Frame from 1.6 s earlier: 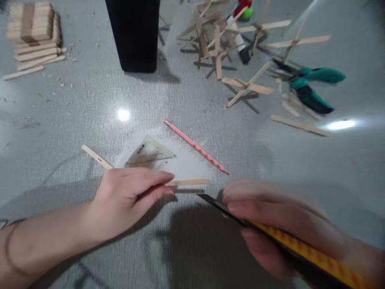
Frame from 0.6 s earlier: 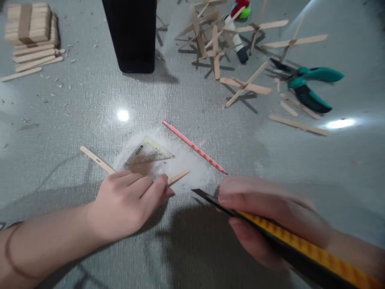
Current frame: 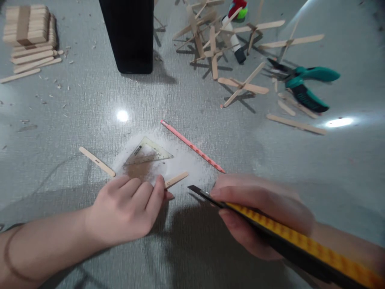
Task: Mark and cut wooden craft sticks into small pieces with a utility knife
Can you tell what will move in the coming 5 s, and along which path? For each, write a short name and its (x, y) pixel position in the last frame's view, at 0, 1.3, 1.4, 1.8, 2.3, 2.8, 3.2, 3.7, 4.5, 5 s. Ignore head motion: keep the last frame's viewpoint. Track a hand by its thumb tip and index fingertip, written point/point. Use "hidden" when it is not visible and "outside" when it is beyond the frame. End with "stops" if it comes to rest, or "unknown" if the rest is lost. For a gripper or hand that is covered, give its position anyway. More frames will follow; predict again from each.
yellow and black utility knife: (286, 240) (284, 229) (276, 235) (257, 233) (247, 227) (242, 227) (237, 239) (233, 237) (187, 209) (191, 233)
wooden craft stick: (168, 183) (172, 182) (172, 183) (173, 183) (171, 184) (174, 184) (176, 185) (177, 185) (180, 194) (182, 213)
left hand: (167, 193)/(163, 180) (165, 178)/(168, 182) (166, 178)/(169, 183) (162, 181)/(164, 187) (162, 176)/(160, 187) (161, 176)/(162, 185) (163, 176)/(163, 182) (163, 178)/(162, 181) (161, 190)/(158, 206) (163, 213)/(167, 218)
right hand: (222, 202)/(213, 207) (212, 195)/(204, 196) (207, 198)/(198, 200) (194, 201)/(188, 198) (191, 195)/(182, 197) (189, 194)/(181, 199) (187, 199)/(194, 214) (184, 199)/(196, 215) (189, 232)/(181, 227) (197, 234)/(183, 241)

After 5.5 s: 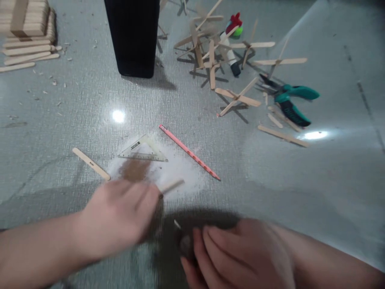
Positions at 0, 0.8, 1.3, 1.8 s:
yellow and black utility knife: (186, 245) (198, 222) (227, 266) (257, 258)
wooden craft stick: (164, 190) (156, 178) (168, 186) (173, 194)
left hand: (147, 197)/(148, 206) (164, 184)/(173, 188) (160, 186)/(170, 176) (166, 189)/(169, 194)
right hand: (189, 264)/(179, 257) (201, 236)/(197, 243) (205, 240)/(199, 238) (199, 216)/(192, 218)

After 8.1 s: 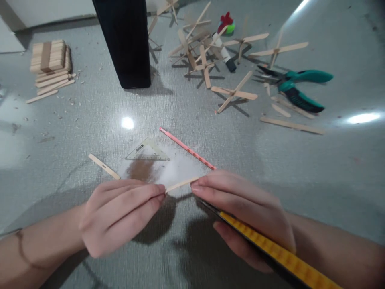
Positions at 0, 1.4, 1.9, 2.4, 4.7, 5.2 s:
yellow and black utility knife: (274, 252) (269, 232) (263, 237) (236, 241) (282, 269) (292, 248)
wooden craft stick: (173, 188) (174, 186) (175, 188) (176, 189) (168, 185) (168, 177)
right hand: (219, 218)/(191, 197) (205, 202)/(196, 201) (195, 203)/(185, 202) (190, 208)/(198, 223) (225, 223)/(216, 223) (222, 207)/(210, 206)

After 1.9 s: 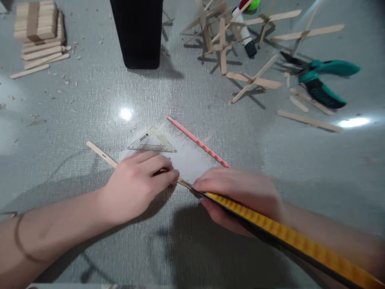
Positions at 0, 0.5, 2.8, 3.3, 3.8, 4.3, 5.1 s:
yellow and black utility knife: (286, 238) (252, 240) (325, 281) (337, 257) (298, 222) (258, 214) (244, 221)
wooden craft stick: (181, 181) (183, 183) (176, 178) (175, 169) (176, 178) (174, 183) (174, 184)
left hand: (172, 179)/(176, 176) (172, 179)/(173, 178) (157, 202)/(155, 206) (170, 188)/(173, 189) (171, 183)/(188, 175) (172, 191)/(189, 167) (176, 194)/(189, 168)
right hand: (203, 198)/(194, 196) (198, 203)/(208, 219) (245, 222)/(239, 223) (238, 204)/(231, 204) (210, 192)/(208, 192) (195, 189)/(184, 192) (191, 192)/(174, 194)

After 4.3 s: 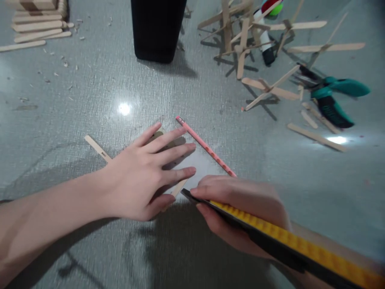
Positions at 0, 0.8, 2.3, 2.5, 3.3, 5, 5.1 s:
yellow and black utility knife: (283, 241) (266, 247) (253, 248) (260, 244) hidden hidden (241, 251)
right hand: (203, 200)/(193, 204) (197, 203)/(180, 205) (197, 205)/(183, 207) (200, 199)/(186, 205) unknown

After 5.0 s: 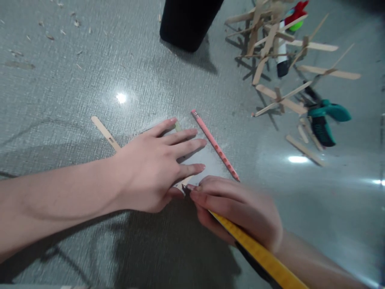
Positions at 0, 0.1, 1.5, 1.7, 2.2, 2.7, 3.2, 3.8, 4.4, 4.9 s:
yellow and black utility knife: hidden (249, 245) (268, 243) (264, 243) (250, 249) (252, 248) (291, 247) (319, 238) (287, 244) (272, 245)
wooden craft stick: (183, 184) (183, 184) (182, 184) (182, 184) (184, 183) (183, 183) (184, 186) (197, 179) (182, 185) (183, 185)
left hand: (181, 191)/(203, 169) (180, 191)/(203, 169) (178, 192)/(203, 170) (178, 191)/(203, 169) (179, 189)/(202, 170) (177, 190)/(202, 169) (196, 199)/(188, 164) (191, 188)/(189, 186) (178, 189)/(203, 176) (176, 191)/(201, 177)

